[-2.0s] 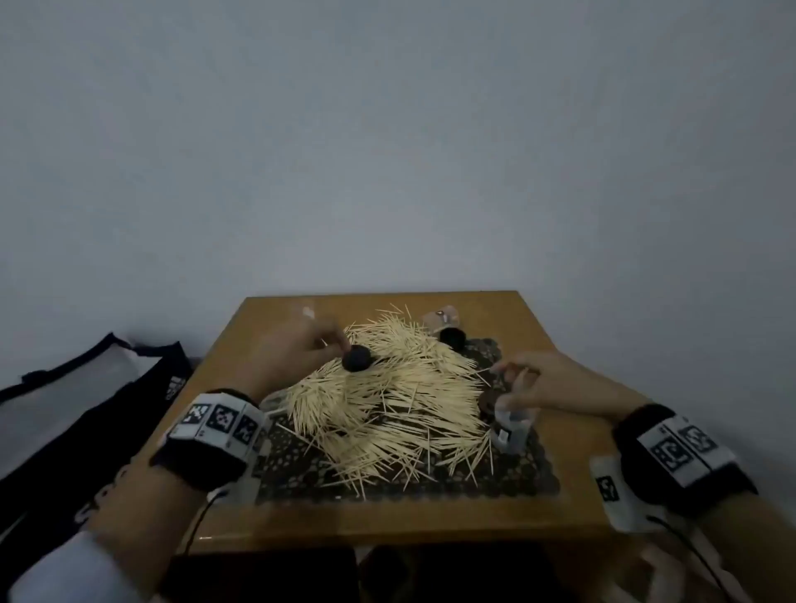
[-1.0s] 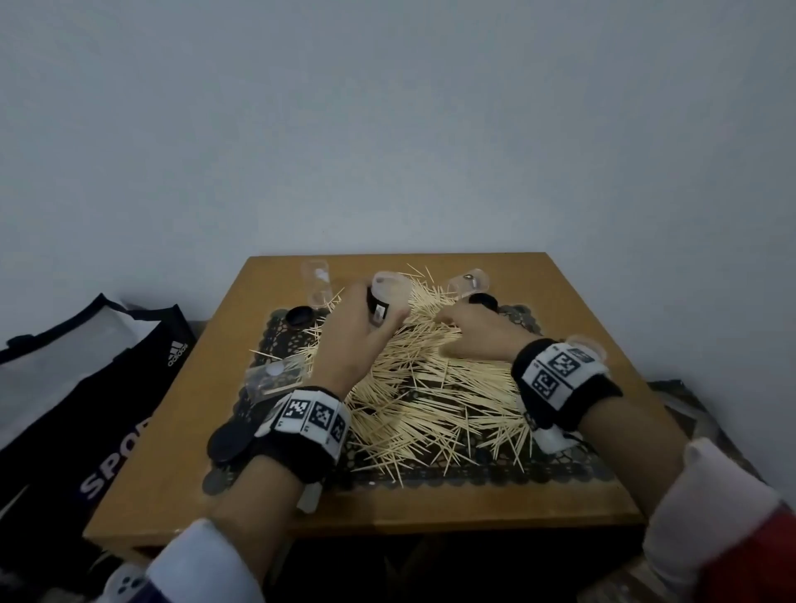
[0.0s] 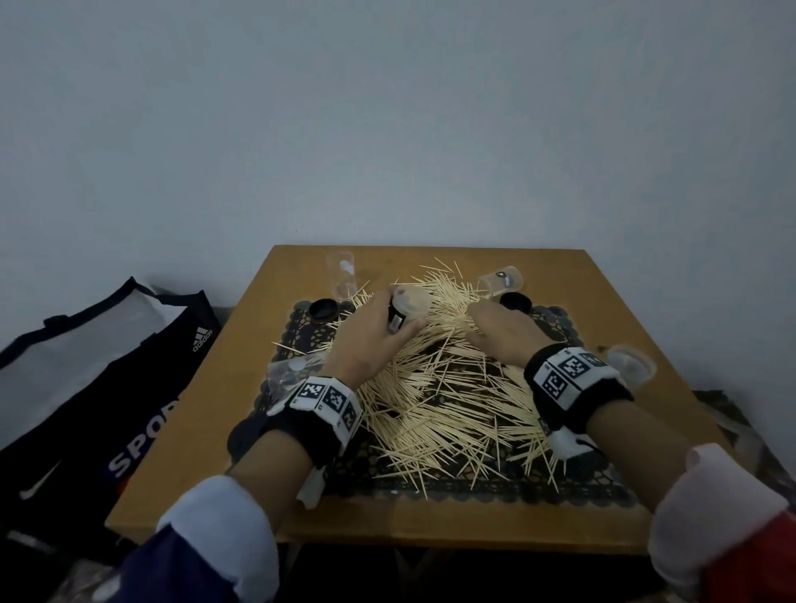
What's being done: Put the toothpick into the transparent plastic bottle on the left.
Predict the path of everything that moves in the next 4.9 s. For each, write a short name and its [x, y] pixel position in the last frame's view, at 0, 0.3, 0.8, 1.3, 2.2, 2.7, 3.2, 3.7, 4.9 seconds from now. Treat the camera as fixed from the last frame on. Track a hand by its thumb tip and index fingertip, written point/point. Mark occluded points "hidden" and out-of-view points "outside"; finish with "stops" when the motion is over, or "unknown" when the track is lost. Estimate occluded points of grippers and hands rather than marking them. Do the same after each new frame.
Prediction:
bunch of toothpicks: hidden hidden hidden [475, 304] [482, 252] [462, 240] [463, 241] [428, 258] [424, 297]
left hand: [428, 318]/[404, 288] [427, 319]/[403, 291] [428, 324]/[405, 295] [428, 321]/[404, 293] [434, 330]/[414, 299] [416, 340]/[414, 304] [434, 330]/[415, 294] [438, 317]/[414, 289] [416, 316]/[401, 279]
right hand: [463, 329]/[470, 322] [467, 325]/[468, 321] [477, 327]/[477, 324] [465, 309]/[472, 308] [471, 237]/[465, 238] [448, 227]/[446, 236] [453, 225]/[445, 231] [414, 252]/[408, 254] [399, 307]/[403, 277]

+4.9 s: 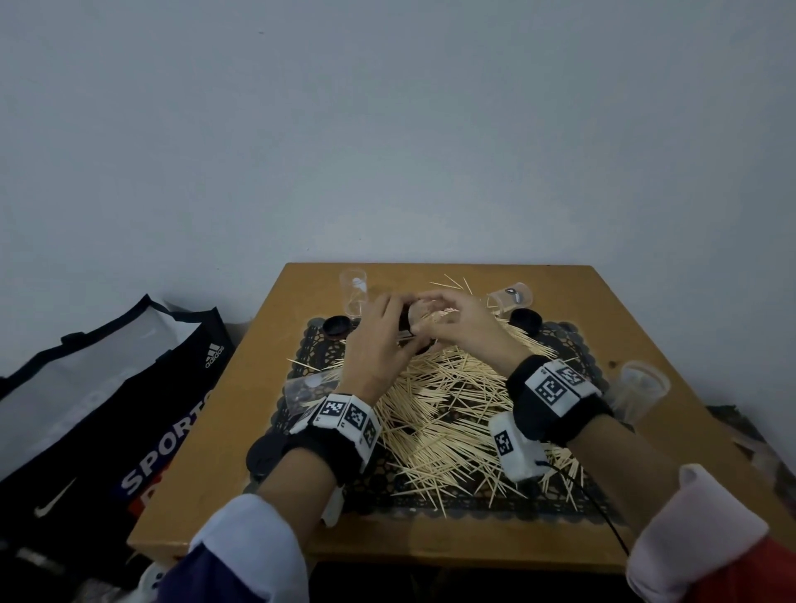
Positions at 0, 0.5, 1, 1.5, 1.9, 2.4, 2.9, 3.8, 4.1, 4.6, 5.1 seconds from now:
bunch of toothpicks: hidden hidden hidden hidden hidden hidden [472, 306] [476, 305] [487, 275] [456, 281] [450, 289]
left hand: [430, 333]/[415, 297] [427, 352]/[419, 305] [430, 351]/[425, 308] [431, 354]/[421, 312] [431, 356]/[420, 313] [431, 354]/[419, 312] [430, 339]/[410, 303] [434, 349]/[419, 309] [438, 349]/[420, 310] [445, 340]/[423, 308] [444, 339]/[421, 305]
right hand: [414, 325]/[417, 295] [429, 353]/[426, 308] [431, 337]/[436, 300] [475, 387]/[458, 344] [476, 377]/[474, 352] [477, 347]/[477, 346] [467, 310]/[470, 317] [465, 311]/[469, 314] [478, 261]/[471, 261] [452, 266]/[446, 268] [442, 278]/[436, 282]

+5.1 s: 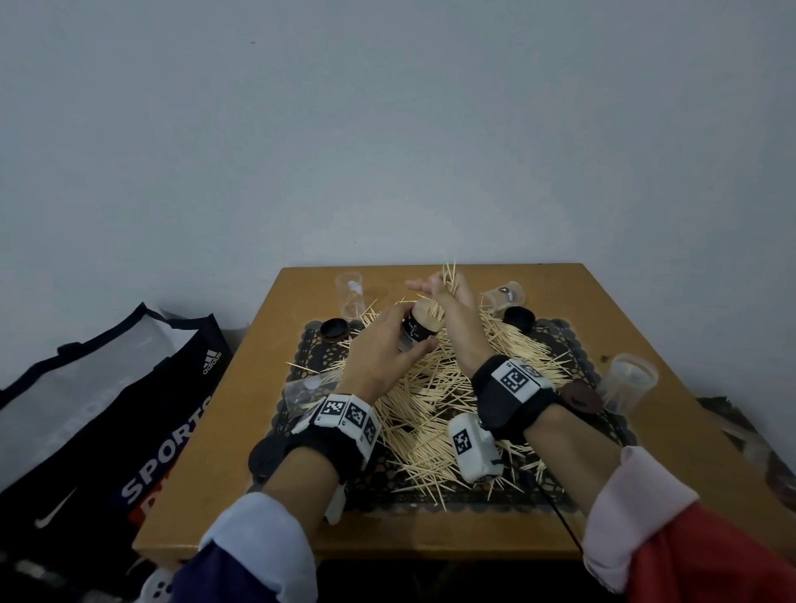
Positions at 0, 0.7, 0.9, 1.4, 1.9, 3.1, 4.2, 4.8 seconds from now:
bunch of toothpicks: [444, 288] [441, 302] [437, 310] [437, 313] [436, 311] hidden hidden hidden
left hand: [439, 338]/[416, 305] [436, 332]/[413, 300] [436, 333]/[412, 299] [437, 340]/[414, 305] [437, 339]/[414, 305] [436, 337]/[411, 302] [434, 339]/[411, 306] [419, 338]/[401, 304]
right hand: [436, 278]/[431, 283] [432, 297]/[419, 292] [443, 290]/[423, 288] [444, 298]/[433, 302] [435, 305]/[436, 301] [434, 375]/[453, 352] [450, 356]/[449, 348] [476, 320]/[482, 325]

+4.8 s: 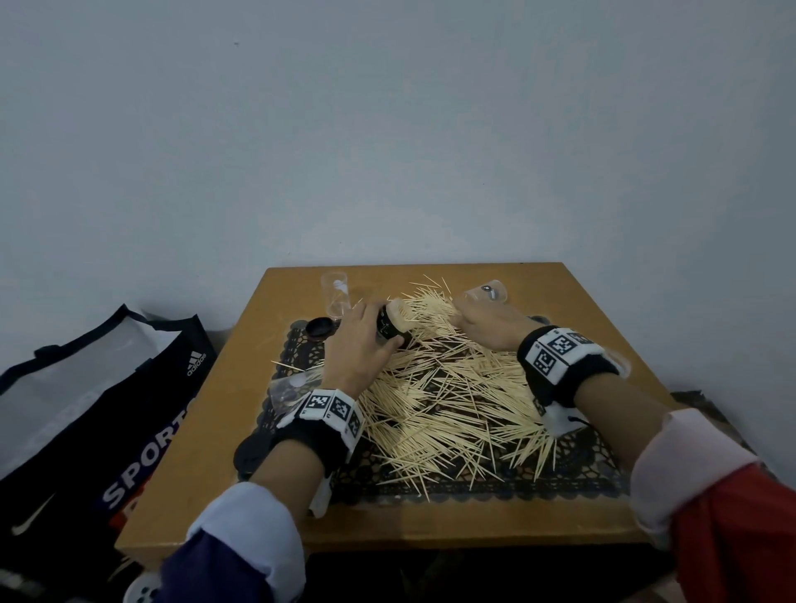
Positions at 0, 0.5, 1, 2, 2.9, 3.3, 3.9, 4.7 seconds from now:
clear plastic bottle with black label: [392, 321] [400, 326] [401, 328] [402, 323] [398, 321] [404, 322] [397, 315] [407, 328]
bunch of toothpicks: [444, 315] [427, 321] [418, 316] [422, 307] [402, 307] [416, 307] [414, 305] hidden
left hand: [404, 335]/[385, 302] [412, 346]/[398, 308] [418, 347]/[399, 312] [420, 339]/[400, 307] [421, 331]/[398, 309] [422, 341]/[408, 305] [411, 332]/[395, 297] [415, 351]/[409, 310]
right hand: [459, 316]/[464, 322] [448, 324]/[450, 327] [424, 325]/[419, 309] [430, 309]/[423, 301] [408, 305]/[409, 299] [417, 305]/[420, 292] [411, 324]/[407, 288] [428, 343]/[416, 308]

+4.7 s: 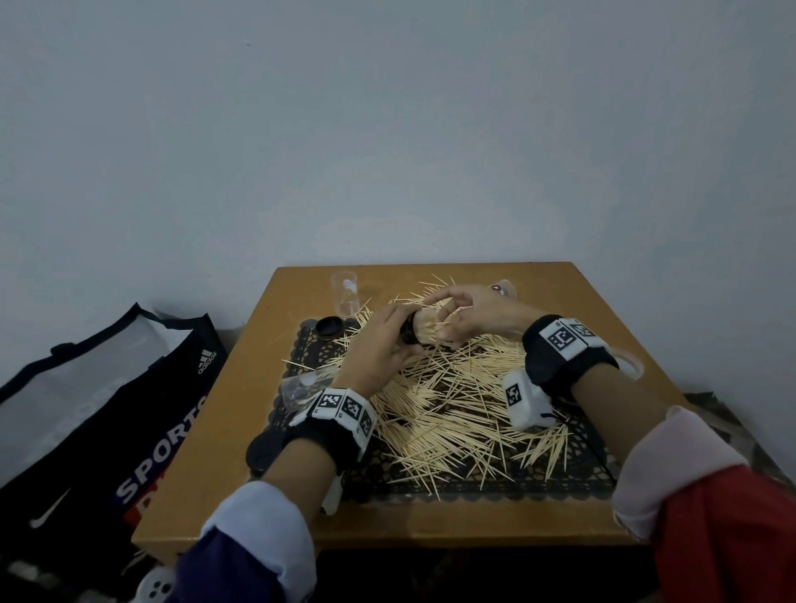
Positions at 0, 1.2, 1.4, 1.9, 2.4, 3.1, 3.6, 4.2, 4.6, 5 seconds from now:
bunch of toothpicks: hidden hidden hidden hidden hidden hidden [470, 316] [448, 288] [436, 292] [430, 310]
right hand: [438, 342]/[426, 308] [438, 336]/[430, 309] [445, 333]/[444, 322] [438, 337]/[444, 325] [478, 383]/[469, 353] [479, 365]/[488, 360] [461, 329]/[477, 329] [440, 289]/[444, 291] [425, 304]/[431, 294] [435, 298]/[435, 294]

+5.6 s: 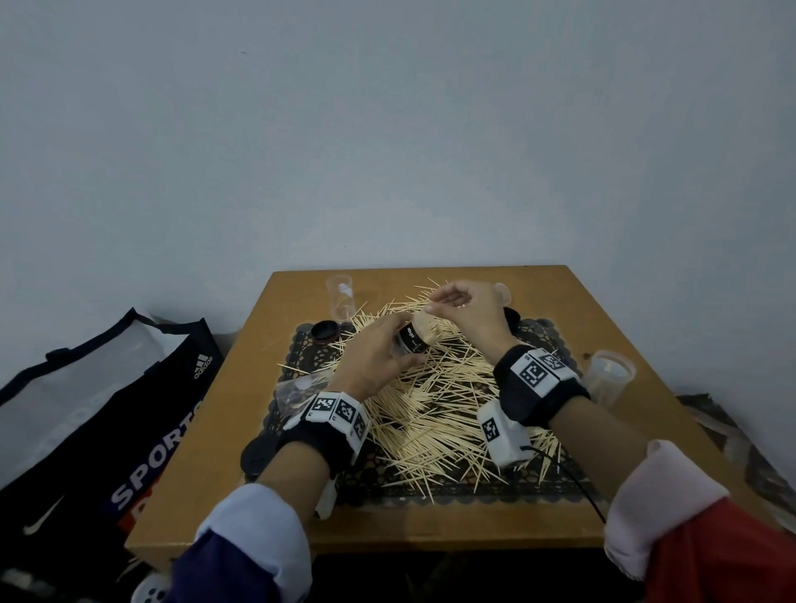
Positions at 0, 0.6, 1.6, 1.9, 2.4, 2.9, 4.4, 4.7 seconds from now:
clear plastic bottle with black label: [415, 334] [407, 329] [407, 331] [401, 326] [408, 330] [413, 328] [414, 337] [416, 336]
bunch of toothpicks: hidden hidden hidden [460, 325] [451, 289] [434, 300] [424, 325] hidden
left hand: [429, 357]/[414, 318] [423, 352]/[404, 314] [421, 352]/[403, 313] [414, 342]/[392, 307] [422, 352]/[403, 313] [425, 350]/[408, 312] [426, 360]/[411, 323] [426, 359]/[413, 321]
right hand: [426, 308]/[432, 299] [445, 315]/[439, 303] [457, 355]/[472, 358] [448, 337]/[454, 338] [448, 291]/[444, 294] [429, 310]/[427, 303] [412, 314]/[415, 308] [422, 312]/[427, 305]

